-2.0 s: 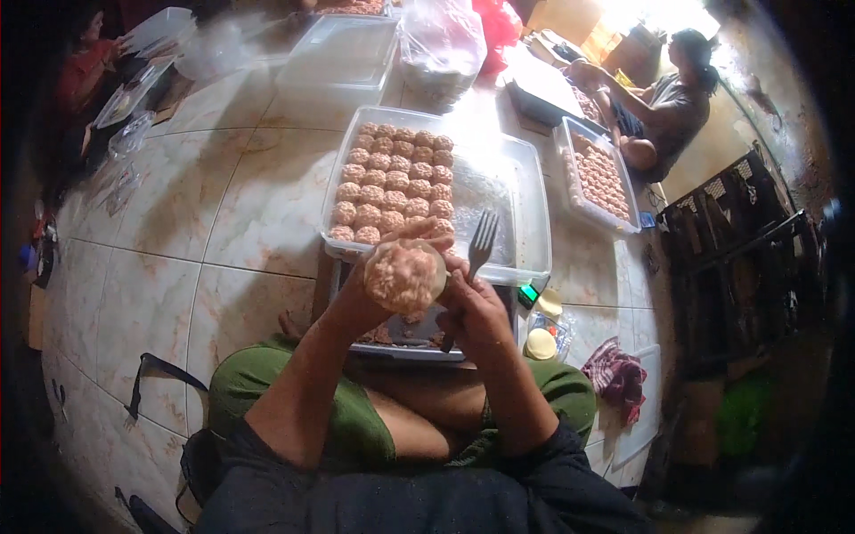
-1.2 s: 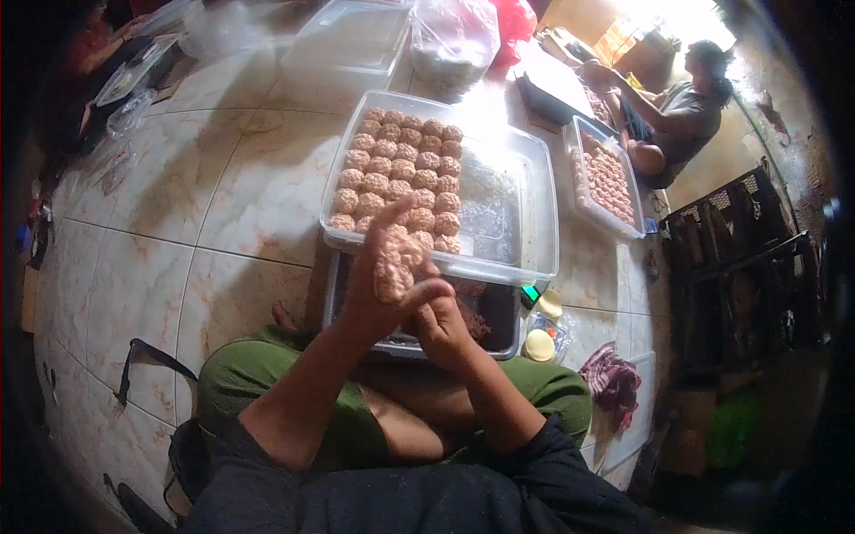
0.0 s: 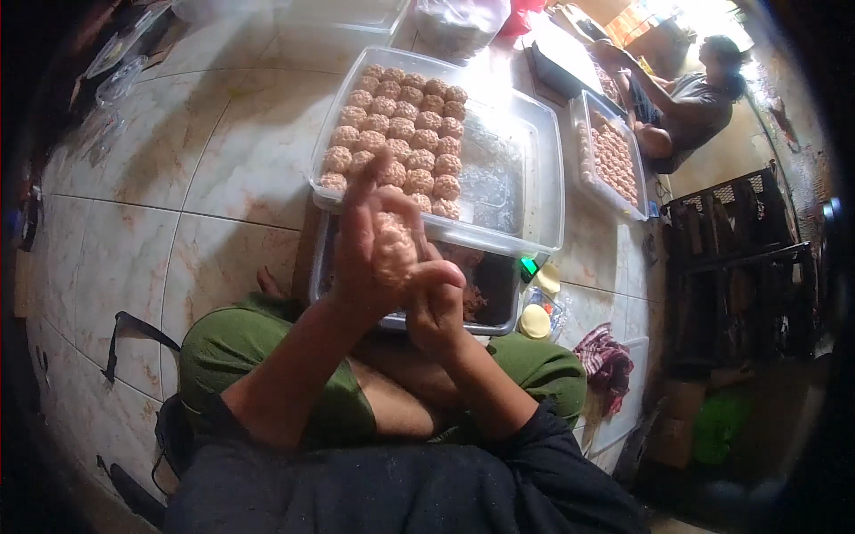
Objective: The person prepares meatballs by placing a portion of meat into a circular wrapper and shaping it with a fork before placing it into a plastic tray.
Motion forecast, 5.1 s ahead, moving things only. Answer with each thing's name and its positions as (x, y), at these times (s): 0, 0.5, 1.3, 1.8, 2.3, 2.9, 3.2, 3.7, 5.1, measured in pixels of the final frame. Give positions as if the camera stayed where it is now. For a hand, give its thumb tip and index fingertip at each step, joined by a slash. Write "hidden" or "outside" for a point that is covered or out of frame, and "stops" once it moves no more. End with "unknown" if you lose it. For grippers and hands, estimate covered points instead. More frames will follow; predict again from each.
metal fork: (426, 248) (425, 242) (432, 235) (439, 258) (456, 234) (433, 244) (425, 246) (440, 238) (476, 229)
meat dumpling in wrapper: (393, 248) (400, 222) (385, 223) (398, 255) (394, 240) (397, 234) (396, 231) (387, 226) (396, 237)
left hand: (451, 274)/(369, 150) (456, 267)/(354, 134) (431, 251)/(393, 158) (426, 265)/(416, 244) (426, 248)/(410, 232) (426, 234)/(387, 152) (428, 245)/(418, 227) (424, 244)/(403, 178) (425, 248)/(414, 225)
right hand: (404, 272)/(398, 272) (414, 258)/(414, 252) (434, 244)/(436, 238) (448, 268)/(450, 251) (451, 254)/(459, 237) (447, 251)/(441, 240) (435, 259)/(442, 242) (454, 248)/(454, 234) (482, 244)/(484, 229)

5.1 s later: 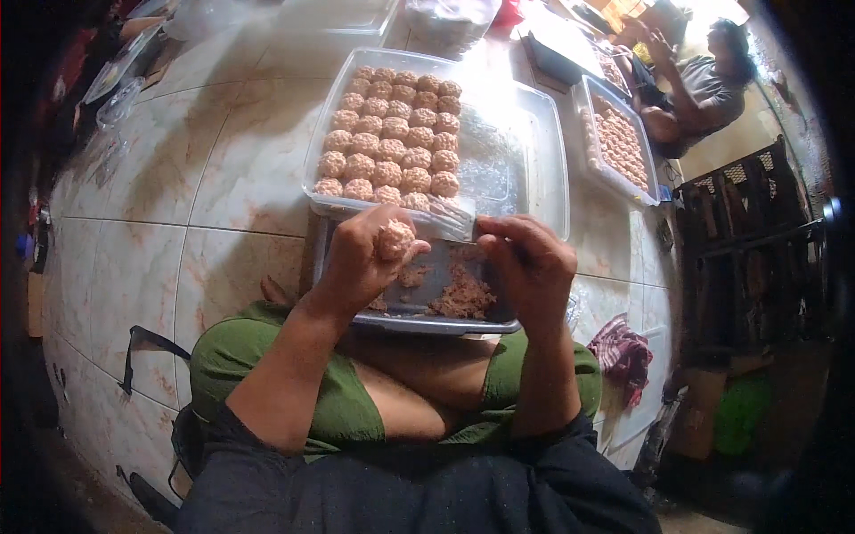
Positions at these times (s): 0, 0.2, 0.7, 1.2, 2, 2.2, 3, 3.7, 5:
metal fork: (473, 226) (445, 245) (493, 224) (470, 232) (427, 245) (435, 242) (423, 251) (457, 225) (423, 242)
meat dumpling in wrapper: (393, 239) (397, 246) (382, 225) (383, 232) (381, 233) (385, 236) (379, 233) (384, 223) (381, 231)
left hand: (424, 248)/(411, 226) (416, 249)/(409, 226) (413, 241)/(387, 174) (419, 228)/(411, 199) (417, 241)/(401, 231) (419, 241)/(401, 233) (415, 254)/(408, 230) (416, 239)/(340, 149) (405, 228)/(379, 159)
right hand: (480, 241)/(481, 225) (463, 253)/(463, 238) (500, 229)/(498, 217) (394, 275)/(389, 269) (449, 253)/(445, 239) (455, 251)/(452, 237) (437, 253)/(438, 238) (468, 236)/(462, 226) (435, 255)/(428, 238)

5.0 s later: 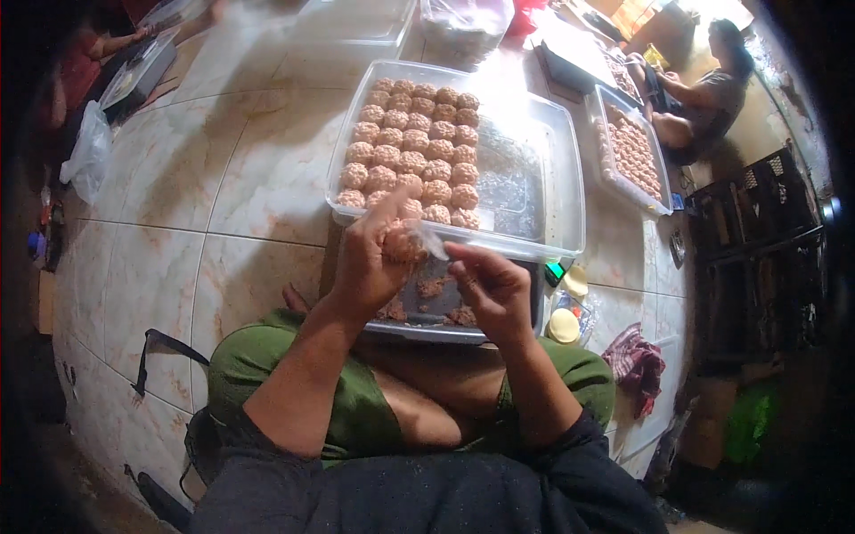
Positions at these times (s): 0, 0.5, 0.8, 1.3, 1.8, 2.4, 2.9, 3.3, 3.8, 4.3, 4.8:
metal fork: (444, 254) (442, 253) (449, 253) (457, 268) (463, 267) (472, 266) (472, 244) (471, 253) (431, 261) (438, 248) (461, 235)
meat dumpling in wrapper: (403, 243) (405, 241) (403, 244) (354, 206) (333, 197) (366, 219) (399, 238) (397, 239) (390, 238) (391, 238) (399, 228)
left hand: (427, 241)/(401, 173) (429, 250)/(426, 229) (425, 249)/(422, 228) (397, 214)/(351, 166) (383, 194)/(308, 129) (406, 227)/(363, 153) (426, 238)/(419, 229) (429, 244)/(413, 234) (427, 236)/(383, 177) (417, 240)/(408, 230) (434, 235)/(339, 151)
right hand: (455, 267)/(448, 250) (460, 268)/(459, 255) (466, 260)/(465, 252) (470, 282)/(467, 281) (437, 274)/(439, 274) (481, 279)/(464, 247) (493, 263)/(487, 248) (494, 272)/(492, 258) (444, 270)/(443, 255) (457, 262)/(454, 245) (471, 256)/(462, 238)

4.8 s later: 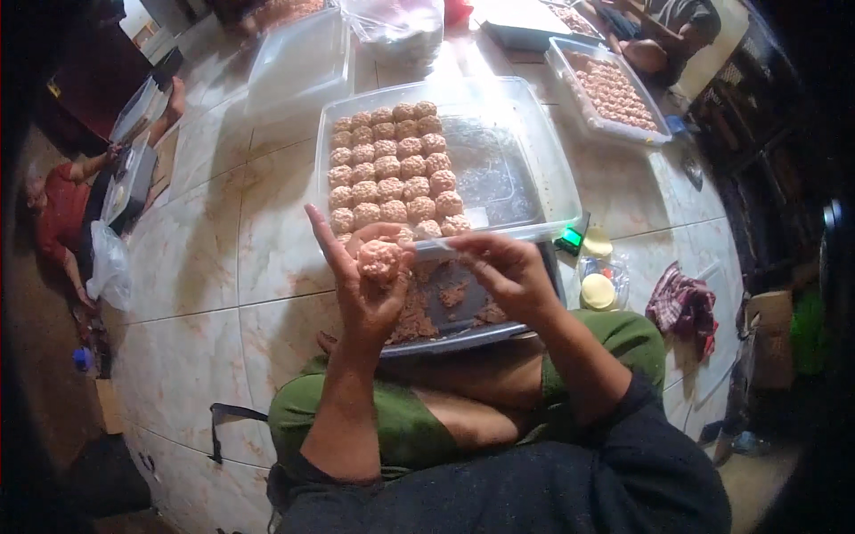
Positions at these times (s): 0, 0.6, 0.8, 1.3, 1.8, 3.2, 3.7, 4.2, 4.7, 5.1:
metal fork: (446, 244) (437, 256) (444, 247) (435, 261) (445, 250) (457, 229) (448, 248) (491, 282) stops
meat dumpling in wrapper: (379, 262) (385, 264) (386, 273) (375, 274) (387, 256) (372, 253) (375, 274) (402, 267) (442, 238) (458, 115)
left hand: (412, 257)/(304, 213) (418, 267)/(398, 260) (416, 263)/(390, 249) (404, 253)/(355, 207) (416, 263)/(392, 228) (417, 261)/(363, 218) (414, 262)/(377, 236) (440, 275)/(393, 205) (427, 266)/(396, 207) (338, 219)/(330, 210)
right hand: (462, 262)/(448, 247) (454, 270)/(437, 258) (458, 259)/(445, 250) (449, 276)/(433, 260) (459, 268)/(445, 256) (474, 245)/(468, 233) (465, 268)/(455, 254) (493, 278)/(488, 227) (445, 241)/(438, 176) (456, 110)/(464, 93)

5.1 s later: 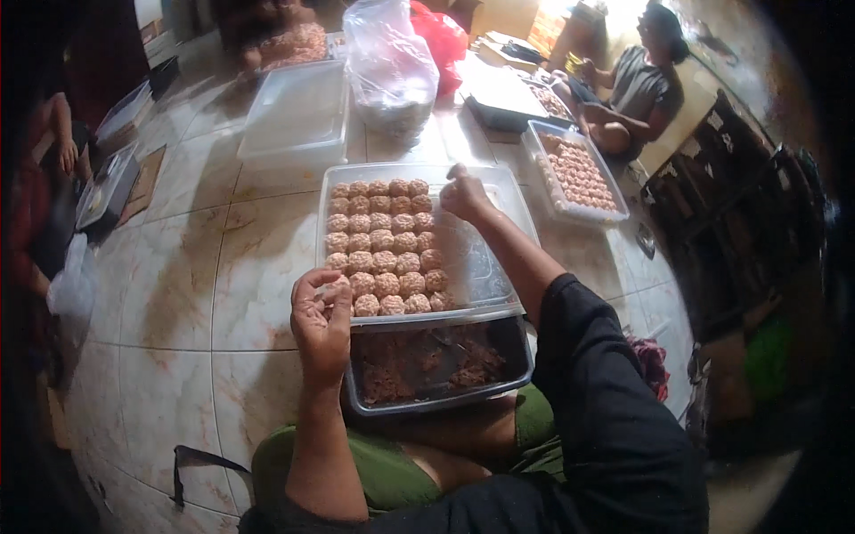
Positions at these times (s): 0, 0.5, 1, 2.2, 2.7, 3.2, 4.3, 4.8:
round yellow wrapper: (554, 315) (554, 315) (554, 315) hidden (553, 311) (555, 306) (411, 329) (419, 330)
left hand: (347, 287)/(338, 277) (358, 297)/(343, 281) (362, 301)/(355, 301) (352, 296)/(342, 287) (379, 301)/(375, 291) (377, 296)/(372, 282) (438, 342)/(431, 340) (430, 331)/(411, 312)
right hand: (442, 189)/(451, 173) (432, 195)/(450, 171) (518, 213)/(529, 207) (481, 195)/(456, 161) (565, 317)/(568, 308) (560, 312)/(567, 305) (426, 355)/(432, 332) (445, 331)/(436, 294)

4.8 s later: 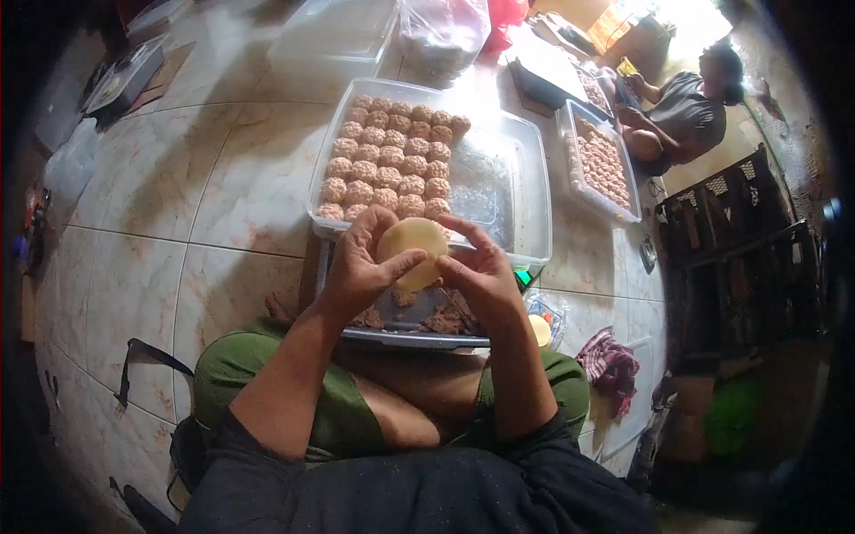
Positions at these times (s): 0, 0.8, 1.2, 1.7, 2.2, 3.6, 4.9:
metal fork: (446, 294) (446, 294) (446, 294) (446, 294) (446, 294) (396, 305) (423, 250)
round yellow wrapper: (412, 252) (438, 242) (429, 265) (402, 233) (394, 221) (299, 180) (377, 250)
round yellow wrapper: hidden hidden (440, 263) (446, 247) (515, 248) (543, 304) (543, 304)
left hand: (424, 253)/(409, 230) (428, 268)/(432, 258) (405, 252)/(409, 251) (372, 223)/(387, 210) (386, 216)/(385, 192) (274, 165)/(291, 152) (351, 214)/(393, 210)
right hand: (439, 259)/(439, 222) (450, 256)/(466, 246) (464, 254)/(478, 241) (478, 249)/(482, 229) (524, 245)/(525, 232) (398, 310)/(401, 310) (421, 262)/(423, 253)

